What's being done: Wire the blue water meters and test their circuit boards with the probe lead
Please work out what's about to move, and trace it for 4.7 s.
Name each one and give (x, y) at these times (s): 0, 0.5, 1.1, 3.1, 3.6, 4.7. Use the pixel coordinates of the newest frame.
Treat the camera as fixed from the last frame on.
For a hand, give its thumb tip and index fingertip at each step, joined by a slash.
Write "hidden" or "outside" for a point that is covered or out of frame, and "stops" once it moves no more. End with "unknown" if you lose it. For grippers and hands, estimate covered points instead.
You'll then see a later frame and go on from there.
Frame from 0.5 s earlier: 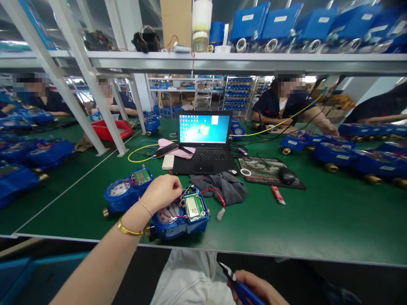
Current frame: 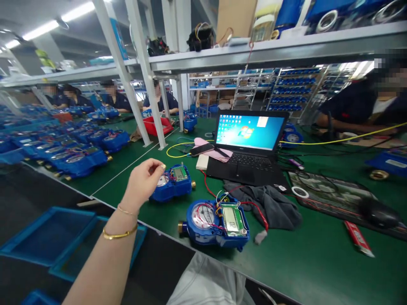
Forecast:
blue-handled cutting pliers: hidden (296, 261) hidden hidden hidden (191, 159)
left hand: (168, 169)/(167, 171) (166, 177)/(167, 177) (163, 182)/(164, 182) (182, 175)/(179, 176) (159, 172)/(167, 163) (165, 161)/(164, 165)

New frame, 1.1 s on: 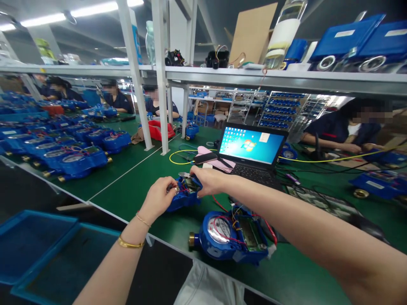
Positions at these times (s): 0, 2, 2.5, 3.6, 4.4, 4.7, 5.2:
left hand: (175, 190)/(176, 190) (194, 184)/(191, 184) (171, 179)/(178, 170) (175, 168)/(173, 172) (170, 175)/(172, 175) (169, 178)/(170, 175) (171, 180)/(172, 180)

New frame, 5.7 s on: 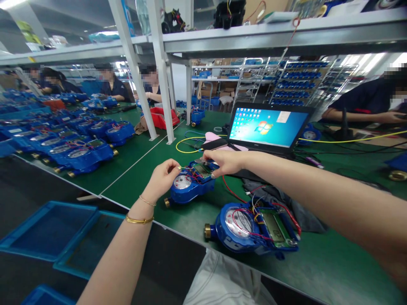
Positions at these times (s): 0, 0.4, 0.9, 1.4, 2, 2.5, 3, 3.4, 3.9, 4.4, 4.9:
blue water meter with open circuit board: (256, 229) (256, 229) (256, 229) (256, 229) (256, 229) (256, 229) (256, 229) (256, 229) (266, 230) (264, 228) (264, 227)
red probe lead: (296, 225) (296, 225) (296, 225) (296, 225) (296, 225) (296, 225) (296, 225) (295, 216) (307, 212) (289, 220) (288, 223)
blue-handled cutting pliers: (213, 164) (234, 159) (214, 166) (193, 173) (192, 175) (173, 163) (156, 175) (155, 181) stops
left hand: (182, 170)/(179, 172) (184, 168)/(183, 172) (181, 174)/(183, 172) (180, 170)/(181, 173) (179, 168)/(179, 171) (185, 172)/(180, 176) (156, 173)/(147, 180) (253, 217)/(251, 191) (281, 258)/(265, 207) (278, 251)/(264, 208) (279, 249)/(265, 208)
right hand: (214, 178)/(204, 165) (218, 154)/(218, 157) (200, 194)/(206, 190) (192, 184)/(199, 177) (196, 188)/(200, 187) (171, 150)/(172, 171) (307, 204)/(318, 216) (289, 227)/(293, 230) (305, 234)/(303, 228) (290, 235)/(289, 237) (291, 235)/(288, 238)

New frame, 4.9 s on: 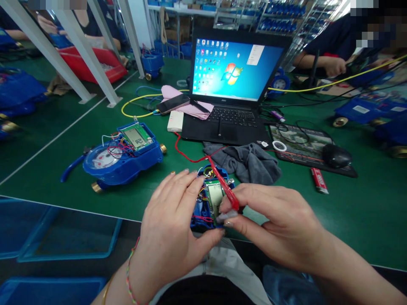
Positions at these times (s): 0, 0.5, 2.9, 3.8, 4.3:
red probe lead: (230, 194) (229, 195) (225, 202) stops
left hand: (218, 224)/(207, 181) (219, 226)/(207, 180) (206, 224)/(202, 182) (216, 222)/(206, 182) (216, 223)/(205, 182)

